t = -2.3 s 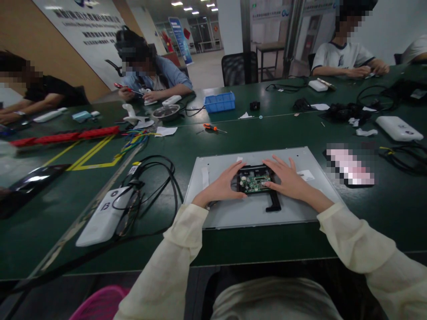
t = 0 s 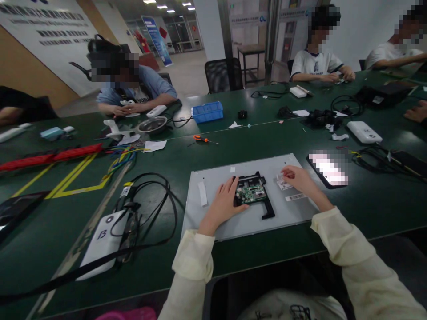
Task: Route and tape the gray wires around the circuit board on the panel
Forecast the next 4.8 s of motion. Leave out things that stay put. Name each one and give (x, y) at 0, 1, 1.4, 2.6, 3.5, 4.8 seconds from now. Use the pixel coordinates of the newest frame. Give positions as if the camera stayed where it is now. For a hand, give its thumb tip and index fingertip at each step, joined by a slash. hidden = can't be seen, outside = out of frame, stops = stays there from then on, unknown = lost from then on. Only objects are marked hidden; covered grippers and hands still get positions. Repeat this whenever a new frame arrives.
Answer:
medium white tape strip: (281, 177) (272, 187) (269, 191) (267, 190) (271, 191) hidden
left hand: (247, 206)/(239, 177) (259, 201)/(265, 187) (263, 206)/(270, 192) (260, 202)/(263, 190) (259, 205)/(270, 190) (242, 179)/(243, 172)
right hand: (283, 178)/(281, 174) (275, 185)/(273, 186) (271, 189)/(268, 190) (270, 191)/(267, 187) (272, 189)/(270, 190) (258, 183)/(252, 168)

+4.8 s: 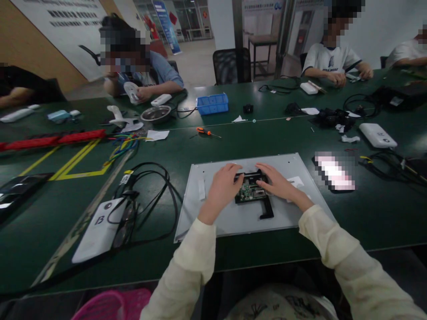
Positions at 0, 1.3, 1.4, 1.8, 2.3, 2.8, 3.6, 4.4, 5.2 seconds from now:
long white tape strip: (202, 189) (202, 189) (202, 189) (202, 189) (202, 189) (203, 189) (206, 188) (215, 203) (211, 201)
left hand: (242, 176)/(244, 169) (239, 170)/(239, 172) (239, 171)/(239, 172) (239, 171)/(238, 171) (238, 171)/(240, 172) (222, 168)/(225, 166) (198, 179)/(201, 177) (207, 195)/(209, 193) (217, 213)/(220, 202)
right hand: (258, 182)/(254, 165) (259, 198)/(254, 169) (259, 197)/(254, 169) (259, 197)/(254, 169) (259, 197)/(255, 169) (259, 197)/(256, 168) (260, 188)/(253, 170) (224, 241)/(216, 220) (225, 250)/(218, 220)

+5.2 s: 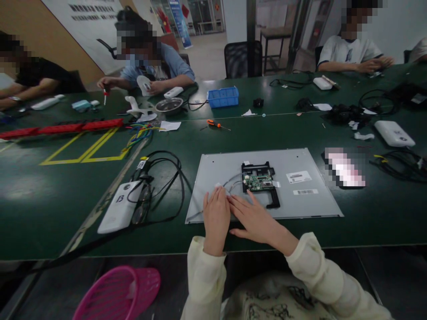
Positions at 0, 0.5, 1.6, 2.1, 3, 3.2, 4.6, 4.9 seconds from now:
medium white tape strip: (276, 184) (276, 184) (276, 184) hidden hidden hidden (276, 180) (285, 176)
long white tape strip: (219, 188) (225, 192) (226, 191) (226, 192) (220, 185) (211, 174) stops
left hand: (224, 199)/(227, 190) (227, 194)/(225, 185) (226, 196)/(228, 189) (227, 197)/(230, 192) (237, 204)/(238, 197) (233, 204)/(234, 198) (243, 162)/(244, 162) (245, 159)/(245, 155)
right hand: (231, 232)/(226, 205) (234, 217)/(228, 207) (236, 221)/(227, 217) (262, 188)/(255, 166) (262, 186)/(259, 163) (263, 182)/(260, 163) (277, 183)/(276, 183) (286, 176)/(288, 178)

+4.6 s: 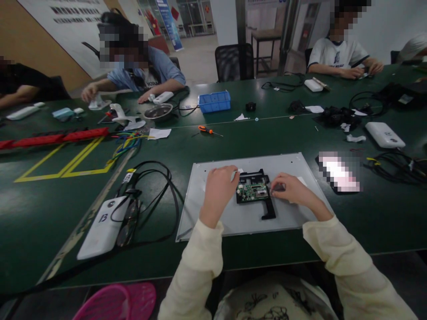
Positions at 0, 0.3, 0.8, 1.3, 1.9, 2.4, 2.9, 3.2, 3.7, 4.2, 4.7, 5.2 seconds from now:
medium white tape strip: (272, 189) (281, 185) (285, 183) (283, 181) (284, 181) (285, 181) (301, 182) (301, 182) (301, 182) (301, 182) (287, 182) (286, 185)
left hand: (237, 173)/(238, 172) (239, 168)/(240, 163) (240, 172)/(242, 167) (239, 173)/(242, 169) (238, 166)/(242, 166) (233, 158)/(238, 158) (254, 191)/(249, 167) (250, 203)/(245, 169) (250, 204)/(247, 171) stops
right hand: (274, 193)/(272, 192) (282, 185)/(284, 186) (284, 176)/(282, 173) (281, 177)/(278, 175) (281, 177)/(278, 175) (281, 176)/(277, 172) (270, 184)/(268, 167) (262, 196)/(260, 170) (262, 197)/(260, 173) (270, 183)/(267, 169) (287, 181)/(285, 176) (288, 182)/(284, 180)

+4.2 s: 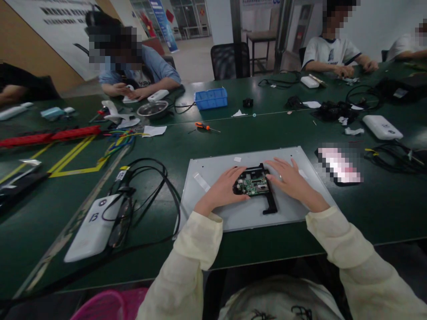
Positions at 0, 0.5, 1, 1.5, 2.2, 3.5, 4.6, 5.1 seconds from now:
medium white tape strip: (302, 174) (287, 175) (286, 179) (285, 178) hidden hidden (284, 177) (284, 178)
small white tape piece: (237, 159) (237, 159) (237, 159) (237, 159) (238, 158) (241, 165) stops
left hand: (250, 199)/(248, 168) (250, 199)/(248, 168) (249, 200)/(246, 167) (250, 200)/(246, 166) (236, 161)/(238, 157) (240, 165)/(240, 165) (239, 163)/(242, 161) (257, 172)/(259, 170)
right hand: (270, 177)/(266, 163) (287, 175)/(285, 170) (288, 176)/(284, 174) (287, 174)/(283, 174) (261, 191)/(255, 171) (260, 192)/(254, 175) (284, 166)/(281, 158) (286, 178)/(284, 174)

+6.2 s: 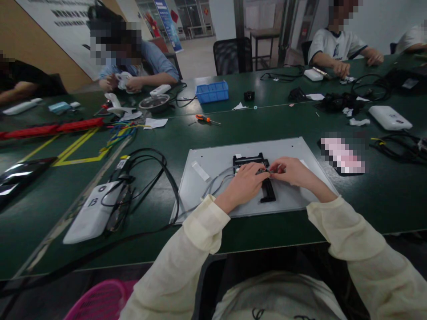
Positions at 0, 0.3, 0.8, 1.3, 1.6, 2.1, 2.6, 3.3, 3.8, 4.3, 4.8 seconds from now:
long white tape strip: (200, 171) (200, 171) (200, 171) (200, 169) (200, 169) (206, 168) (217, 187) stops
left hand: (262, 180)/(271, 177) (262, 180)/(270, 177) (264, 180)/(271, 175) (228, 163)/(232, 156) (199, 168)/(195, 156) (195, 162)/(195, 160) (209, 177)/(211, 175) (217, 186)/(219, 184) (215, 183)/(215, 182) (211, 178)/(212, 180) (212, 177)/(210, 170)
right hand: (271, 175)/(270, 174) (271, 168)/(267, 165) (264, 186)/(256, 157) (264, 185)/(258, 157) (263, 184)/(257, 157) (264, 177)/(257, 154) (236, 213)/(222, 188) (229, 222)/(220, 201) (230, 223)/(225, 210) (245, 190)/(233, 176) (264, 180)/(257, 153)

